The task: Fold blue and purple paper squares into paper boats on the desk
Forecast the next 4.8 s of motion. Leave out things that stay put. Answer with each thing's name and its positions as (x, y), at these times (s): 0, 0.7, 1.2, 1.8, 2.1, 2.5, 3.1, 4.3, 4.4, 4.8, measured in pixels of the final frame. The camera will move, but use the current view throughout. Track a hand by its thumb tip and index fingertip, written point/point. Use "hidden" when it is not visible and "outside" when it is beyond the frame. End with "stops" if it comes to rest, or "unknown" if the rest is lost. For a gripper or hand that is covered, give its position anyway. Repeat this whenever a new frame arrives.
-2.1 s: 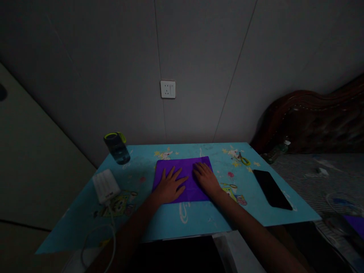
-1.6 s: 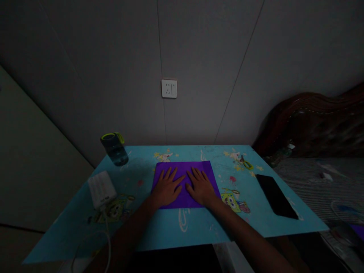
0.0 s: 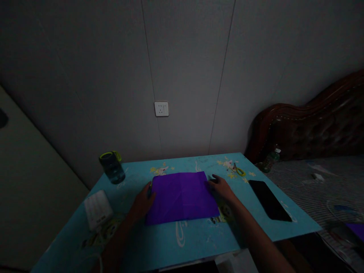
purple paper sheet: (181, 196) (182, 185) (184, 190) (182, 190) (177, 191) (173, 183) stops
stack of blue paper sheets: (181, 198) (175, 184) (177, 189) (171, 190) (169, 192) (167, 186) (163, 183) (167, 183) stops
left hand: (155, 191)/(152, 182) (151, 188)/(152, 181) (157, 193)/(156, 189) (158, 191)/(157, 189) (155, 188)/(154, 186) (153, 182)/(150, 173) (171, 202)/(173, 189) (156, 200)/(152, 185) (155, 204)/(151, 186) (151, 202)/(150, 189)
right hand: (209, 181)/(210, 175) (215, 179)/(214, 175) (209, 184)/(208, 183) (205, 186)/(204, 181) (201, 188)/(200, 182) (192, 182)/(191, 172) (184, 200)/(179, 191) (199, 197)/(197, 185) (201, 196)/(198, 185) (202, 194)/(198, 185)

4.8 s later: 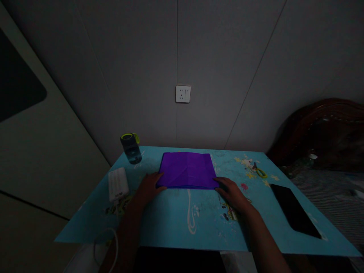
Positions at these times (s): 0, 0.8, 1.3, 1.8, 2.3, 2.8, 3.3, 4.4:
purple paper sheet: (187, 170) (188, 163) (188, 163) (188, 163) (187, 163) (192, 164) (202, 166) (195, 197)
stack of blue paper sheets: (187, 171) (189, 165) hidden hidden hidden (188, 162) stops
left hand: (164, 187)/(164, 174) (165, 175)/(165, 167) (174, 183)/(171, 190) (175, 183)/(172, 191) (177, 185)/(173, 192) (177, 184)/(174, 191) (173, 179)/(176, 175) (181, 192)/(187, 185)
right hand: (216, 188)/(213, 179) (217, 181)/(214, 173) (226, 184)/(220, 183) (218, 178)/(218, 179) (213, 176)/(216, 180) (220, 175)/(218, 178) (237, 173)/(235, 172) (207, 191)/(205, 184)

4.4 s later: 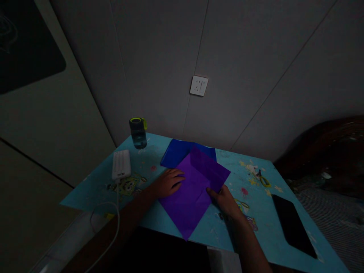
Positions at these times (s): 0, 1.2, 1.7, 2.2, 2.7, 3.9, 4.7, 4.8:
purple paper sheet: (193, 191) (198, 195) (200, 190) (197, 190) (195, 189) (219, 186) (192, 194) (192, 195)
left hand: (180, 183)/(187, 179) (175, 171)/(178, 173) (183, 179)/(182, 165) (183, 179)/(183, 173) (183, 179)/(183, 177) (164, 168)/(165, 161) (182, 224)/(189, 212) (182, 224)/(189, 211)
right hand: (206, 187)/(205, 180) (216, 184)/(217, 184) (224, 177)/(220, 174) (213, 182)/(212, 176) (213, 183)/(209, 178) (226, 212)/(222, 204) (204, 213)/(205, 211) (205, 211)/(206, 208)

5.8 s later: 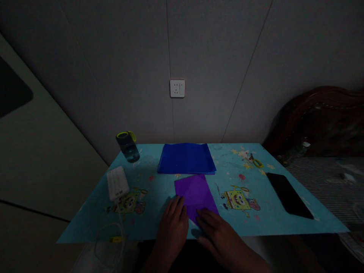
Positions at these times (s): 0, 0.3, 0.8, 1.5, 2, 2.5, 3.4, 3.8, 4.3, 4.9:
purple paper sheet: (196, 197) (199, 210) (200, 217) (202, 206) (195, 209) stops
left hand: (183, 216)/(188, 208) (184, 209)/(186, 201) (185, 219)/(195, 213) (186, 201)/(197, 199) (183, 200)/(194, 191) (187, 199)/(195, 189) (189, 211)/(197, 208) (189, 210)/(198, 206) (190, 229)/(194, 213) (183, 207)/(189, 203)
right hand: (199, 240)/(193, 219) (196, 233)/(185, 226) (201, 198)/(200, 184) (209, 194)/(207, 188) (207, 204)/(193, 198) (205, 218)/(193, 200) (200, 228)/(194, 201) (202, 216)/(192, 201) (202, 225)/(194, 207) (205, 201)/(202, 195)

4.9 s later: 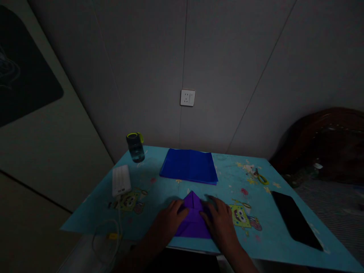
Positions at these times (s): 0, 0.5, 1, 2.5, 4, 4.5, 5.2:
purple paper sheet: (193, 218) (192, 229) (195, 223) (193, 237) (188, 199) (189, 198) (181, 203)
left hand: (181, 214)/(187, 211) (173, 259)/(184, 231) (172, 208)/(176, 206) (172, 254)/(181, 228) (188, 210)/(194, 203) (196, 215)/(199, 201) (203, 214)/(204, 202)
right hand: (204, 211)/(202, 205) (210, 261)/(201, 231) (219, 216)/(214, 216) (212, 253)/(206, 231) (209, 208)/(211, 202) (207, 212)/(209, 203) (209, 211)/(209, 205)

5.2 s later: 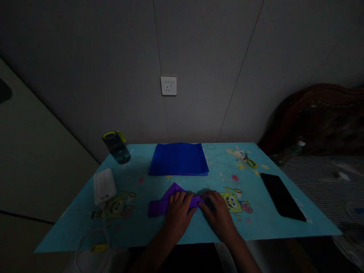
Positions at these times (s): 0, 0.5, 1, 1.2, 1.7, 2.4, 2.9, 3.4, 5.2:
purple paper sheet: (172, 199) (170, 200) (167, 204) (168, 204) (167, 205) (167, 204) (172, 204) (174, 206) (186, 208)
left hand: (195, 207)/(196, 195) (196, 207)/(195, 196) (195, 208)/(195, 199) (196, 208)/(195, 197) (197, 210)/(195, 202) (193, 203)/(194, 195) (162, 214)/(160, 205) (155, 215)/(151, 213) (155, 209)/(160, 204)
right hand: (201, 203)/(200, 197) (198, 204)/(195, 198) (197, 207)/(197, 195) (198, 205)/(199, 201) (201, 204)/(198, 203) (198, 201)/(195, 194) (199, 208)/(189, 206) (196, 219)/(189, 210) (214, 210)/(209, 208)

